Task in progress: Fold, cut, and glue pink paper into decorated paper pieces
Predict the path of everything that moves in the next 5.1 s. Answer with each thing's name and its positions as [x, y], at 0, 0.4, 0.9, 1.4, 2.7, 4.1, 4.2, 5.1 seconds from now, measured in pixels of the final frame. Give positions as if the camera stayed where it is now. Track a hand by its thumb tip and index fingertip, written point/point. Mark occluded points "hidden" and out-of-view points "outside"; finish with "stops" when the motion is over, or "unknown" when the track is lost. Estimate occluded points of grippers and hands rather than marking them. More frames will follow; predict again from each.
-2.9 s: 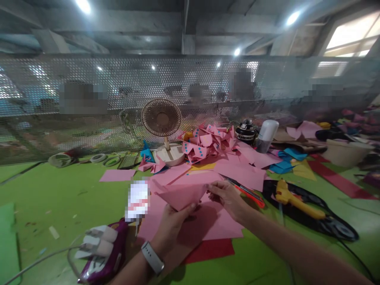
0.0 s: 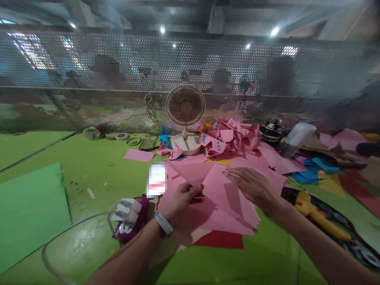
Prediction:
folded pink paper: [220, 188] [218, 188] [218, 186] [218, 186] [207, 187] [186, 169] [188, 169] [192, 174]
orange and black utility knife: [265, 198] [265, 198] [265, 198] [265, 198] [265, 198] [262, 163] [263, 163] [239, 186]
flat pink paper sheet: [264, 172] [264, 172] [264, 172] [264, 172] [264, 172] [264, 172] [264, 172] [248, 172]
left hand: [206, 186]/[200, 192] [206, 187]/[203, 194] [201, 181]/[202, 190] [201, 181]/[201, 189] [201, 180]/[199, 183] [186, 175]/[183, 172] [186, 175]/[184, 173] [190, 177]/[190, 173]
right hand: [239, 182]/[223, 175] [235, 205]/[217, 202] [238, 204]/[221, 202] [239, 203]/[223, 201] [264, 170]/[256, 162] [265, 169]/[264, 167] [263, 166]/[262, 164] [248, 169]/[248, 164]

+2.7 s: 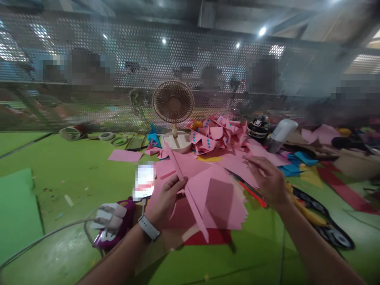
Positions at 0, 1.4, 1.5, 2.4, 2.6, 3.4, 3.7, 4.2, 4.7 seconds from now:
folded pink paper: [195, 187] [174, 169] [176, 169] [180, 174] [181, 173] [188, 181] [192, 189] [194, 196] [192, 187]
black-handled scissors: hidden [234, 163] [234, 163] hidden hidden [233, 163] [245, 162] [216, 177] [215, 176]
orange and black utility knife: [252, 192] [247, 160] [248, 160] [223, 185] stops
flat pink paper sheet: [240, 168] [240, 168] [240, 168] [236, 170] [233, 167] [225, 167] stops
left hand: [189, 179]/[188, 183] [174, 175]/[171, 173] [174, 176]/[172, 173] [178, 177]/[178, 173] [179, 177]/[179, 173] [184, 180]/[181, 180] [184, 185]/[185, 187] [188, 188]/[192, 183] [183, 189]/[186, 178]
right hand: [250, 167]/[243, 159] [252, 165]/[251, 164] [251, 162]/[250, 161] [237, 165]/[237, 161] [233, 159]/[232, 160] [234, 164]/[234, 162] [245, 168]/[250, 169] [212, 187]/[216, 176] [211, 182]/[217, 173]

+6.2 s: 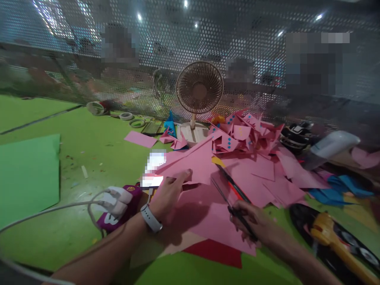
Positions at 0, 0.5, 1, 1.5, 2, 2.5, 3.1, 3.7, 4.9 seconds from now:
folded pink paper: [193, 164] [198, 167] [199, 167] [199, 168] [199, 167] [198, 167] [202, 172] [201, 172] [203, 175]
left hand: [192, 172]/[187, 185] [196, 175]/[191, 189] [198, 178]/[194, 190] [199, 178]/[192, 191] [198, 177]/[190, 190] [198, 176]/[188, 189] [200, 179]/[193, 193] [201, 179]/[193, 194] [204, 182]/[202, 196]

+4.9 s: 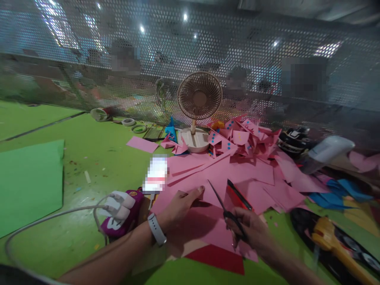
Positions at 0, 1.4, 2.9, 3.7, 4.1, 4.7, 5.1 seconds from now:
left hand: [206, 186]/[204, 200] [212, 195]/[212, 214] stops

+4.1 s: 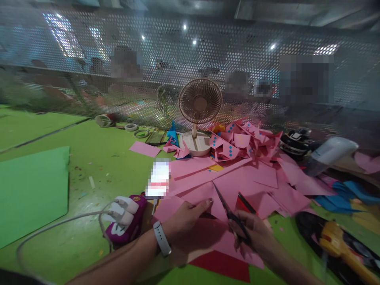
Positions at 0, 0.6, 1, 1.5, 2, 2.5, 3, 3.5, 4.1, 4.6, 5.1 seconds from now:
left hand: [214, 200]/[216, 218] [213, 200]/[213, 219] [213, 200]/[213, 218] [211, 200]/[215, 217] [210, 199]/[214, 218] [210, 197]/[209, 216] [201, 189]/[207, 196] [201, 188]/[208, 195] [200, 189]/[208, 199] [200, 189]/[208, 195] [200, 189]/[207, 194]

